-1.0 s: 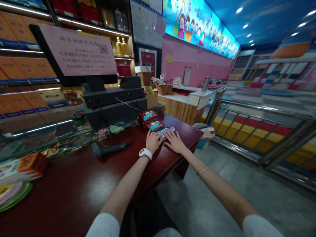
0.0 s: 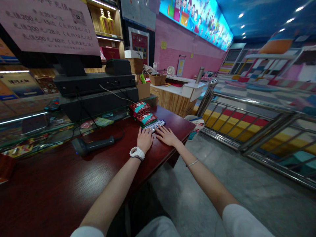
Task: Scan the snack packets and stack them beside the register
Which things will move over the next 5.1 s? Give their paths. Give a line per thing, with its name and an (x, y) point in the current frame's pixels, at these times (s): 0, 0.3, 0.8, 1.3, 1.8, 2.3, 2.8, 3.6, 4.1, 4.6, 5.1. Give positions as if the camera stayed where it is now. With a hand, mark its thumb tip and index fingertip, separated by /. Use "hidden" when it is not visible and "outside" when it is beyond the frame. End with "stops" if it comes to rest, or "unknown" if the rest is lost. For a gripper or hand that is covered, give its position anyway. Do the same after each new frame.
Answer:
left hand: (153, 135)/(153, 131) (154, 136)/(154, 131) (154, 137)/(153, 130) (148, 137)/(147, 128) (124, 145)/(123, 134) (72, 174)/(72, 158) outside outside outside outside outside
right hand: (156, 137)/(155, 128) (156, 136)/(155, 128) (156, 136)/(156, 127) (155, 136)/(155, 125) (130, 143)/(125, 129) (87, 165)/(76, 151) (27, 199)/outside outside outside outside outside

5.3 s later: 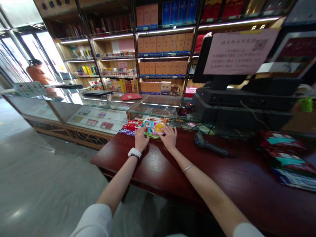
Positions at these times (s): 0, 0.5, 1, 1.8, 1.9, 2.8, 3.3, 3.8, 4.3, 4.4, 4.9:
pink, blue and yellow snack packet: (154, 127) (176, 126) (195, 129) (194, 129) (194, 129) (197, 137) (195, 135) (193, 135) (192, 136) (192, 135) (189, 130)
left hand: (147, 135)/(148, 129) (162, 132)/(167, 129) (188, 132)/(190, 126) (184, 133)/(188, 131) (183, 133)/(187, 131) (188, 139)/(192, 129) (186, 139)/(192, 133) (185, 140)/(190, 133) (186, 141)/(190, 133) (186, 140)/(190, 133) (181, 136)/(183, 129)
right hand: (160, 132)/(160, 129) (182, 132)/(183, 128) (201, 136)/(202, 132) (201, 137)/(203, 133) (201, 137)/(202, 133) (209, 134)/(204, 133) (201, 137)/(205, 129) (200, 141)/(199, 132) (198, 142)/(198, 132) (199, 142)/(198, 132) (206, 146)/(208, 133)

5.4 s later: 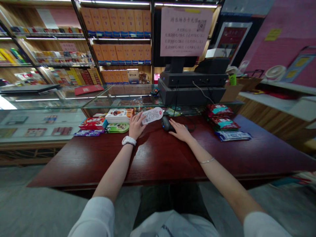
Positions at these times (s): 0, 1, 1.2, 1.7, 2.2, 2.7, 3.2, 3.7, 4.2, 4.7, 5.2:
pink, blue and yellow snack packet: (152, 116) (150, 115) (150, 115) (150, 115) (150, 116) (152, 116) (154, 116) (159, 119) (164, 122) (166, 122) (167, 122)
black handheld barcode scanner: (169, 125) (169, 121) (166, 123) (162, 127) (162, 127) (168, 122) (171, 123) (178, 125) stops
left hand: (146, 123)/(146, 116) (145, 123)/(144, 116) (144, 123)/(144, 116) (145, 124)/(144, 117) (145, 124)/(145, 117) (146, 124)/(146, 117) (147, 124)/(149, 118) (152, 126)/(153, 120) (157, 130)/(157, 122) (160, 129)/(160, 123) (155, 126)/(160, 118)
right hand: (169, 131)/(168, 120) (172, 127)/(170, 116) (170, 129)/(167, 118) (167, 133)/(162, 123) (167, 133)/(162, 123) (171, 129)/(169, 117) (173, 128)/(169, 118) (172, 125)/(173, 113) (172, 128)/(170, 118) (175, 124)/(171, 121) (171, 124)/(171, 120)

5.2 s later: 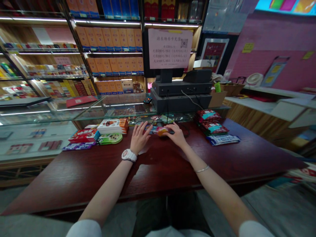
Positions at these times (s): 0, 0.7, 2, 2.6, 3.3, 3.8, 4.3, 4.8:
pink, blue and yellow snack packet: (159, 130) (156, 133) (207, 136) (192, 135) (189, 136) (189, 129) (186, 123) (186, 123)
left hand: (148, 135)/(152, 127) (152, 140)/(149, 128) (190, 141)/(191, 133) (165, 137)/(167, 136) (191, 148)/(188, 141) (189, 140)/(187, 134) (187, 133)/(185, 128) (189, 134)/(185, 128)
right hand: (164, 132)/(164, 128) (161, 138)/(160, 126) (214, 143)/(214, 131) (200, 142)/(198, 130) (195, 144)/(193, 136) (192, 136)/(193, 130) (189, 130)/(190, 125) (190, 130)/(190, 126)

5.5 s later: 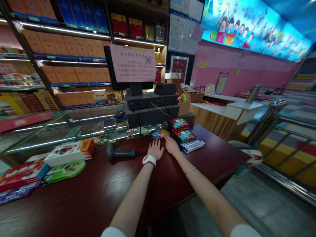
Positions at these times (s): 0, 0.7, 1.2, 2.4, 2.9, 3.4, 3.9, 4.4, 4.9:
green snack packet: (65, 170) (65, 170) (65, 170) (68, 172) (66, 174) (64, 167) (91, 151) (123, 139) (123, 140)
left hand: (163, 147)/(160, 140) (146, 157)/(143, 145) (99, 172)/(99, 159) (51, 186)/(50, 179) (52, 187)/(47, 180) (51, 180)/(40, 174) (86, 162)/(69, 154) (117, 147)/(106, 138) (116, 152)/(109, 142)
right hand: (167, 142)/(165, 137) (155, 153)/(150, 143) (111, 172)/(107, 157) (76, 177)/(76, 165) (79, 180)/(75, 167) (78, 174)/(75, 158) (101, 163)/(97, 151) (132, 151)/(130, 146) (131, 153)/(134, 137)

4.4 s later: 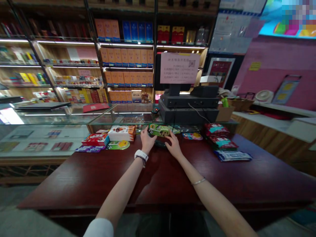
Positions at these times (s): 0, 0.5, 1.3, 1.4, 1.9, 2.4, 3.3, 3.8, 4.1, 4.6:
green snack packet: (160, 130) (160, 131) (166, 131) (166, 132) (164, 134) (162, 135) (162, 137) (154, 131) (151, 130) (151, 130)
left hand: (155, 136)/(148, 126) (154, 139)/(150, 130) (158, 138)/(154, 132) (158, 138)/(154, 131) (154, 141)/(155, 130) (154, 140)/(155, 130) (156, 143)/(159, 131) (147, 137)/(146, 127) (145, 137)/(143, 127) (146, 136)/(143, 126)
right hand: (166, 142)/(164, 138) (167, 143)/(170, 130) (176, 136)/(178, 134) (176, 134)/(179, 134) (174, 135)/(176, 135) (171, 138)/(172, 132) (169, 143)/(165, 133) (161, 146)/(159, 135) (157, 151)/(153, 140) (167, 147)/(161, 143)

